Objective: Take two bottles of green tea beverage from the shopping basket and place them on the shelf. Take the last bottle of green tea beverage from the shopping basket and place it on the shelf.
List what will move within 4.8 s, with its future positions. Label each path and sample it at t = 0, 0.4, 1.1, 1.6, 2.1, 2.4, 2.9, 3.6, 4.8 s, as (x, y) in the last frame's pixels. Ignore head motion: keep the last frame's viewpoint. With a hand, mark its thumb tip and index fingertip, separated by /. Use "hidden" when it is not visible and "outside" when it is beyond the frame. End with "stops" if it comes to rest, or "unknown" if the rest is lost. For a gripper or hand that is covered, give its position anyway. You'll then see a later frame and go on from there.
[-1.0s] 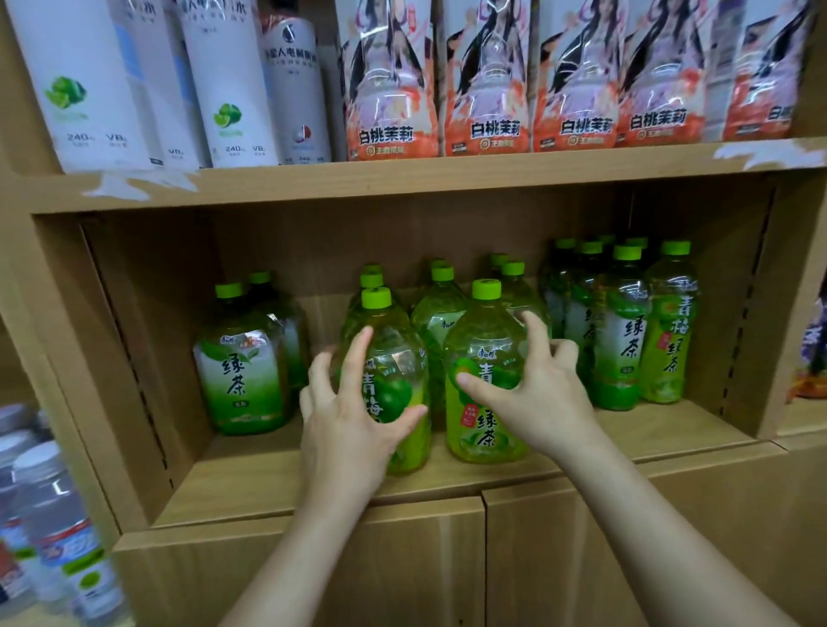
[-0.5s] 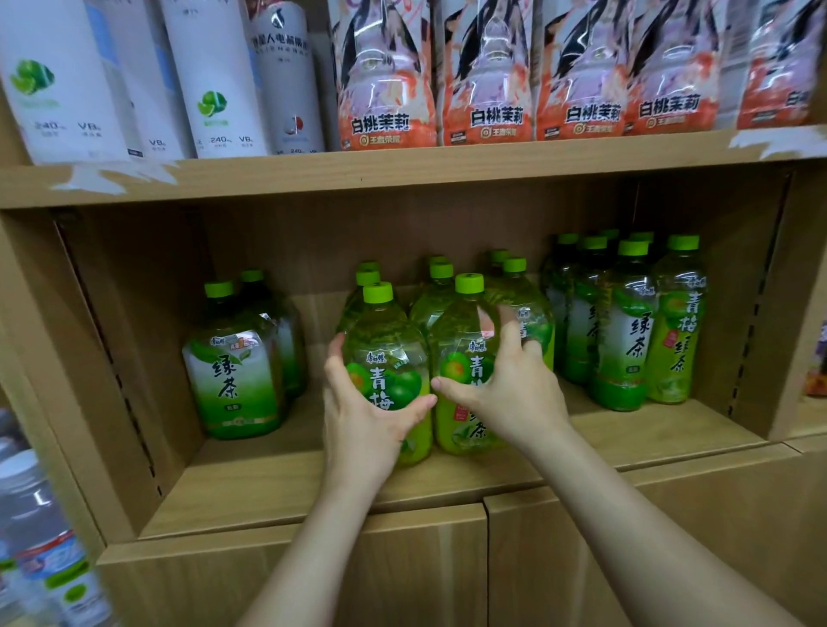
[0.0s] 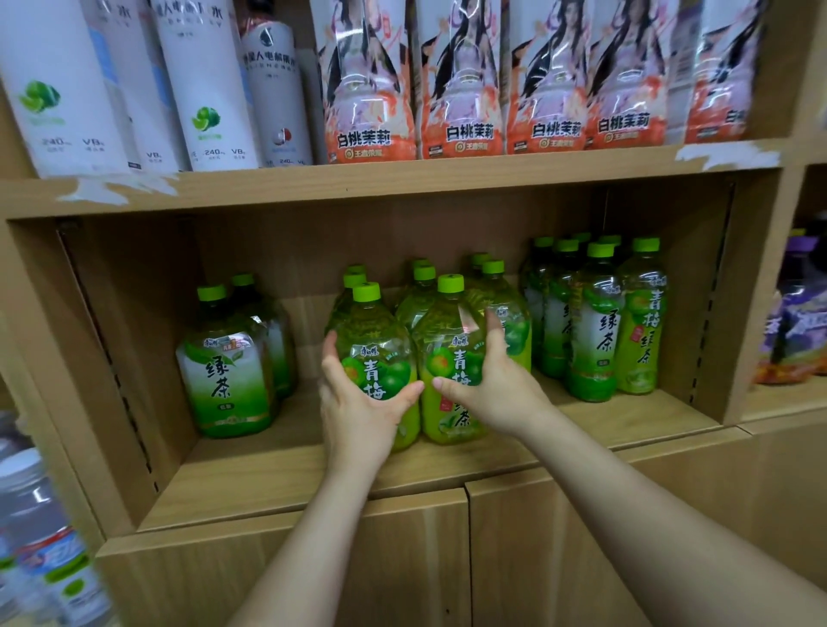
left hand: (423, 388)/(335, 333) (431, 353)/(425, 315) outside outside outside outside outside outside outside
right hand: (433, 379)/(492, 304) (538, 396)/(533, 362) outside outside outside outside outside outside (778, 443)/outside

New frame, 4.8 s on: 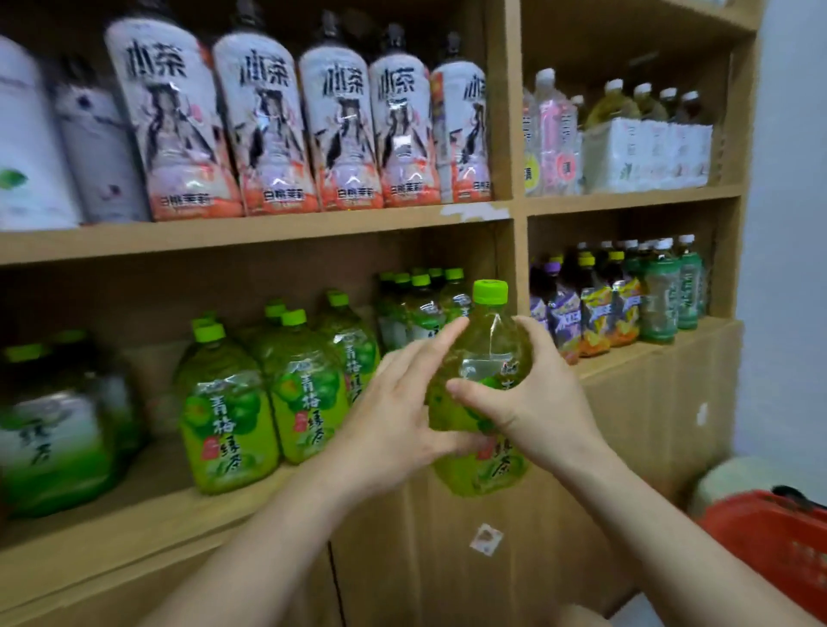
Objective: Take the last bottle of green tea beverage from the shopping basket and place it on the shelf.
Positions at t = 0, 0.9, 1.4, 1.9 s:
green plum tea bottle with green cap: (225, 411) (209, 402) stops
green plum tea bottle with green cap: (482, 390) (357, 364) (350, 365) (349, 364)
left hand: (496, 436)/(471, 313) (246, 406)/(167, 371) (236, 413)/(169, 384) (235, 408)/(161, 381)
right hand: (451, 389)/(497, 317) (325, 364)/(375, 316) (325, 373)/(374, 324) (310, 392)/(378, 325)

